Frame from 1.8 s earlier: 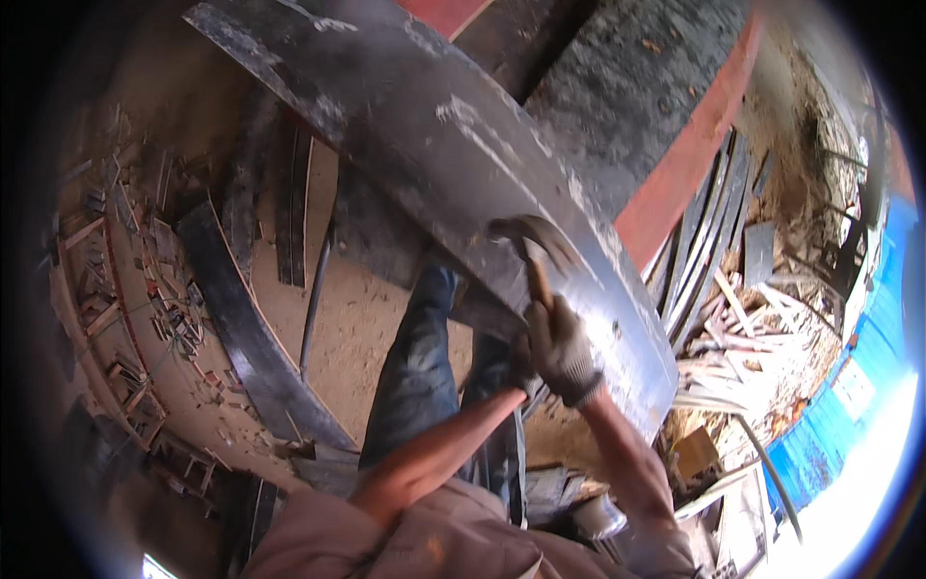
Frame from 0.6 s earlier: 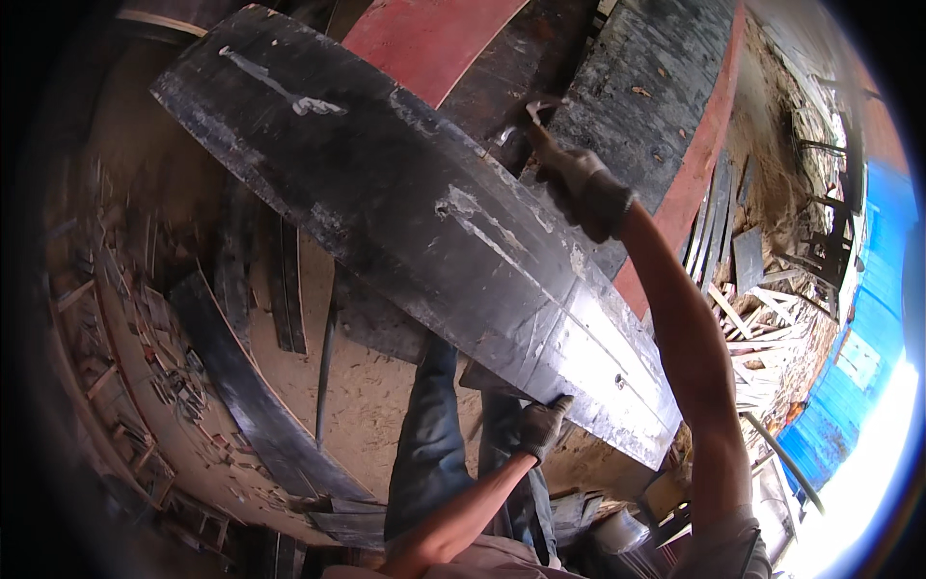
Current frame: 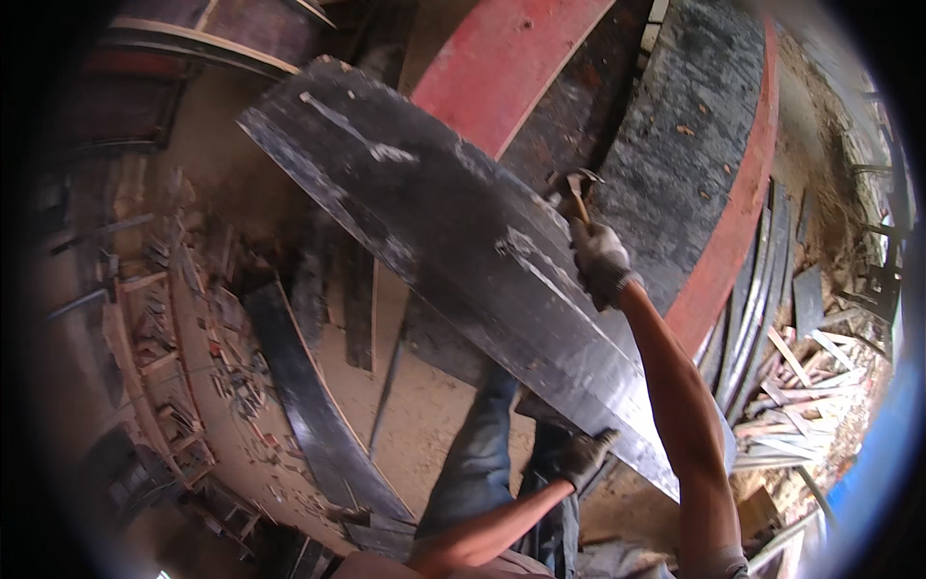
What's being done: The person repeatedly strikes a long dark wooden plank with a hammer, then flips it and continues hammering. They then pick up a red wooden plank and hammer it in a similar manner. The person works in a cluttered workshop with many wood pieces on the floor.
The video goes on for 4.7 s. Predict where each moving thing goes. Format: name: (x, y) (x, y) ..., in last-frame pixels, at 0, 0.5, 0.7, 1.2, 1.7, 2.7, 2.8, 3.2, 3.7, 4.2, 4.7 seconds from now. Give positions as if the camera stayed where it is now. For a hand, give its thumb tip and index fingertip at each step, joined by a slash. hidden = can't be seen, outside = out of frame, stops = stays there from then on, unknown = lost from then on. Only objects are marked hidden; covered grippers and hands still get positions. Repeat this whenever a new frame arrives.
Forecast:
claw hammer with wooden handle: (582, 210) (750, 444) (690, 456) (620, 366) (548, 231) (708, 253) (713, 347) (738, 379) (715, 465) (692, 504) (645, 437)
long dark wooden plank: (477, 261) (569, 242) (627, 241) (604, 196) (604, 196) (623, 236) (632, 248) (627, 273) (623, 291) (613, 286) (622, 284)
left hand: (618, 427)/(600, 454) (670, 437)/(670, 417) (632, 390)/(659, 393) (565, 346)/(579, 353) (439, 372)/(444, 372) (601, 299)/(597, 239) (600, 297)/(597, 239) (580, 283)/(584, 226) (566, 272)/(576, 215) (564, 265)/(572, 208) (568, 263)/(574, 205)
right hand: (572, 218)/(577, 239) (743, 491)/(720, 438) (684, 486)/(670, 462) (677, 383)/(653, 364) (507, 132)/(518, 161) (712, 211)/(707, 223) (695, 379)/(690, 388) (776, 330)/(758, 347) (753, 448)/(734, 462) (704, 504)/(686, 514) (643, 400)/(623, 408)

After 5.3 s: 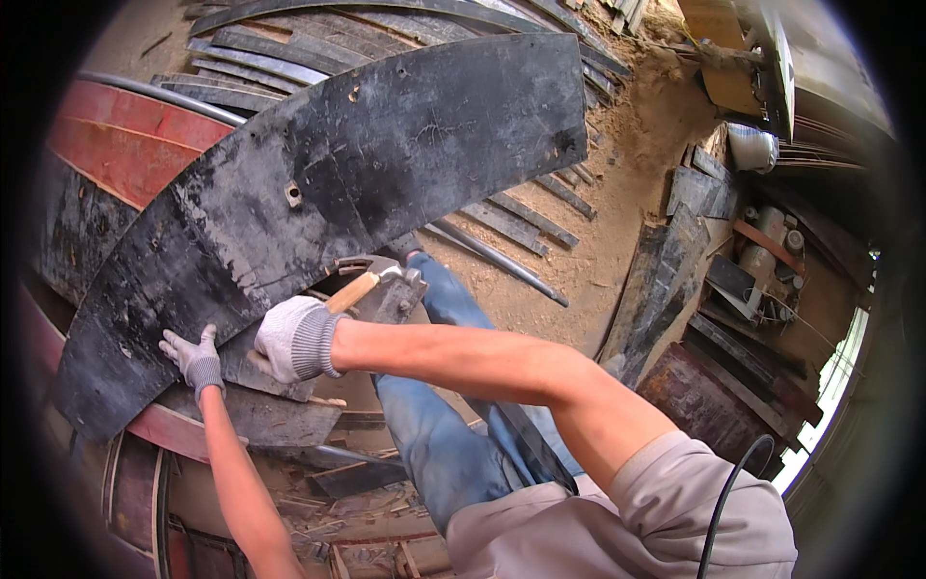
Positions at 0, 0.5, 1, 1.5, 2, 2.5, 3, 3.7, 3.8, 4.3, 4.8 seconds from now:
claw hammer with wooden handle: (352, 292) (351, 302) (362, 291) (558, 321) (470, 313) (413, 316) (342, 274) (361, 280) (349, 282) (357, 287) (385, 303)
long dark wooden plank: (253, 217) (242, 225) (244, 227) (246, 229) (242, 234) (230, 241) (234, 241) (236, 238) (238, 237) (235, 242) (211, 256)
right hand: (259, 359)/(281, 353) (272, 377)/(293, 371) (298, 372)/(323, 367) (534, 329)/(571, 340) (362, 269)/(388, 276) (337, 238)/(362, 261) (266, 332)/(296, 327) (304, 356)/(324, 349) (284, 360)/(302, 353) (336, 379)/(344, 374) (395, 378)/(432, 362)

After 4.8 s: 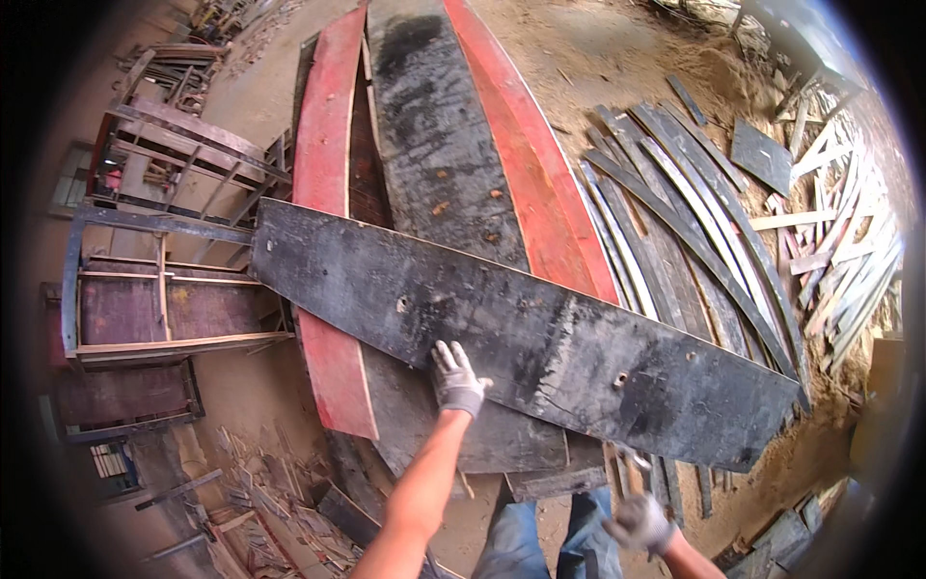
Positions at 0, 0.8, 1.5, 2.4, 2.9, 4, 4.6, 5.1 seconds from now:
claw hammer with wooden handle: (634, 481) (632, 477) outside outside outside hidden hidden hidden
long dark wooden plank: (514, 336) (549, 344) outside outside stops
left hand: (489, 382)/(451, 341) (471, 363)/(475, 374) (506, 508)/(497, 516) outside outside outside outside outside
right hand: (601, 519)/(623, 526) (700, 441)/(673, 455) outside outside unknown

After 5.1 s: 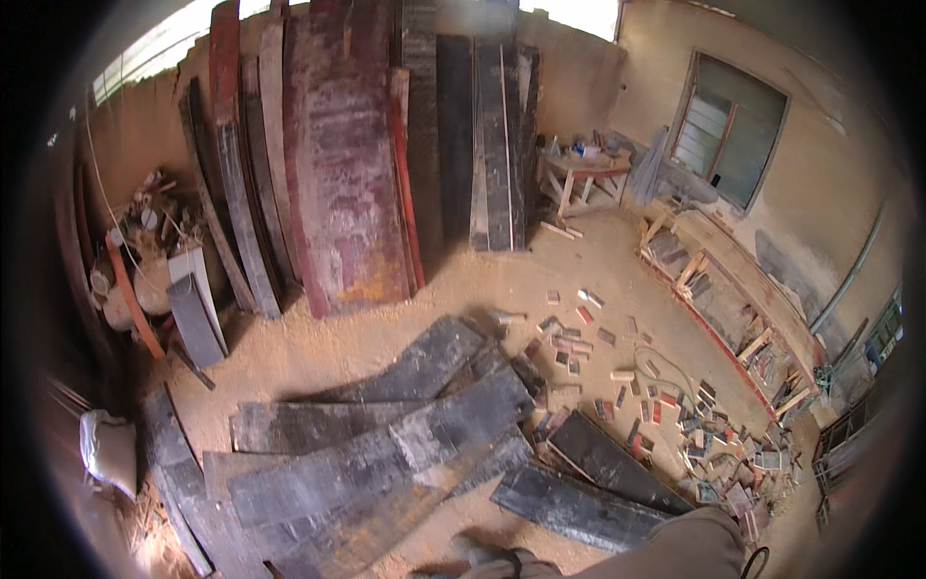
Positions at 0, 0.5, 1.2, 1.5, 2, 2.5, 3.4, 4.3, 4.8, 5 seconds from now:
left hand: (400, 536)/(399, 533) outside outside outside outside unknown
right hand: (601, 522)/(603, 523) (573, 530)/(577, 529) (344, 542)/(351, 538) outside outside outside unknown

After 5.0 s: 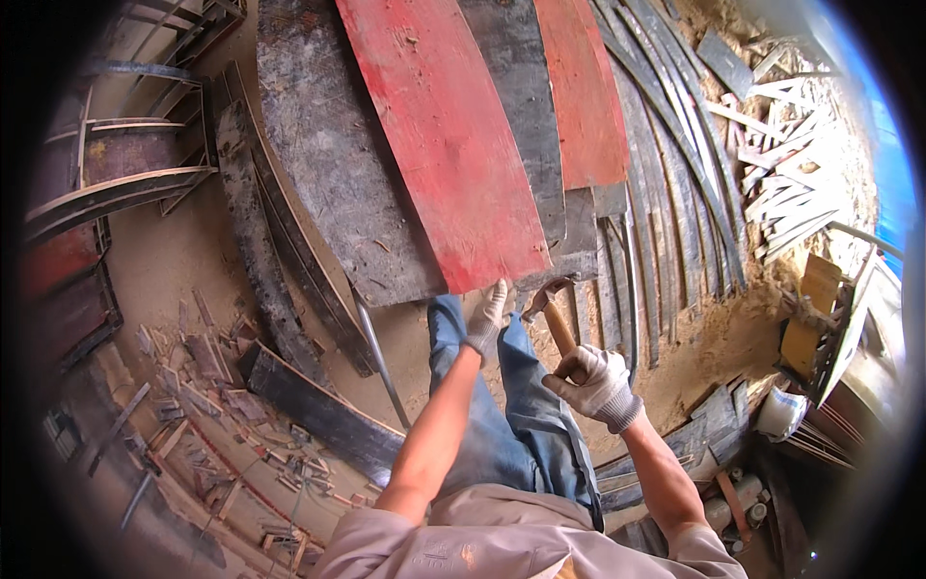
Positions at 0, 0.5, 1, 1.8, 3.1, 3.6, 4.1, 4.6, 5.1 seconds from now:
claw hammer with wooden handle: (558, 330) (554, 284) (552, 271) (556, 296) (359, 121) (443, 164) (592, 269) (527, 47) (542, 84)
red wooden plank: (431, 101) (457, 134) (440, 115) (433, 92) (438, 52) (443, 54) (452, 59) (446, 43) (450, 49)
left hand: (498, 281)/(506, 283) (512, 282)/(484, 253) (486, 246)/(460, 194) (490, 250)/(469, 201) (483, 251)/(456, 216) (418, 152)/(397, 127) (454, 80)/(433, 49) (451, 74)/(431, 44) (457, 72)/(431, 43)
right hand: (551, 384)/(568, 379) (562, 241)/(567, 258) (537, 269)/(546, 277) (570, 256)/(574, 285) (332, 124)/(338, 122) (434, 181)/(437, 182) (612, 240)/(605, 261) outside (529, 25)/(539, 44)

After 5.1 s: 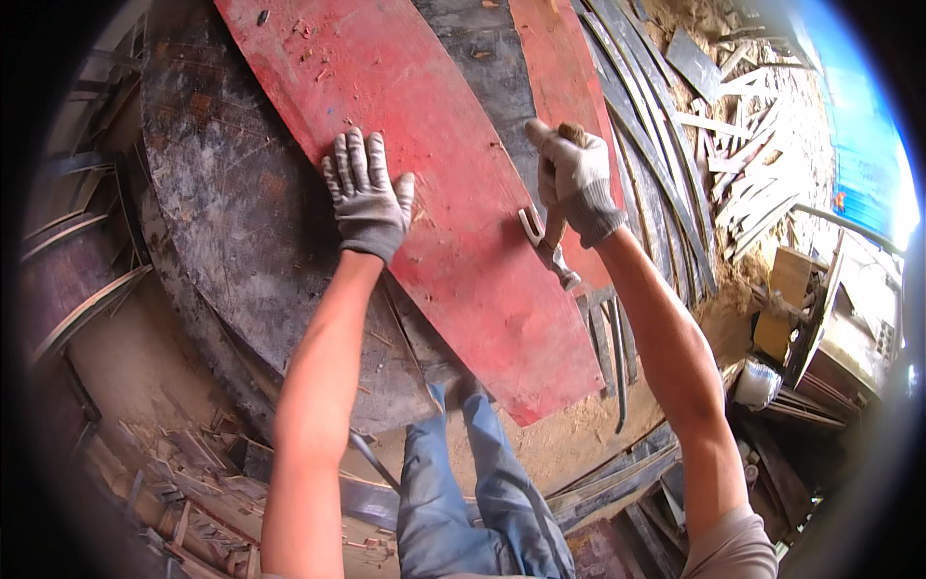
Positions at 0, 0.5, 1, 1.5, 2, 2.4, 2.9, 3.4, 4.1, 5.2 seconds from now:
claw hammer with wooden handle: (556, 224) (507, 146) (506, 138) (521, 160) (527, 150) (438, 106) (528, 143) (496, 120) (547, 306) (635, 446)
red wooden plank: (405, 138) (401, 127) (400, 116) (403, 114) (401, 111) (399, 109) (418, 127) (400, 113) (408, 127) (491, 242)
right hand: (534, 116)/(550, 153) (467, 56)/(498, 101) (544, 41)/(544, 67) (500, 127)/(527, 162) (485, 50)/(516, 87) (409, 135)/(446, 134) (465, 239)/(483, 230) (456, 129)/(498, 139) (561, 305)/(573, 330) (634, 433)/(635, 437)

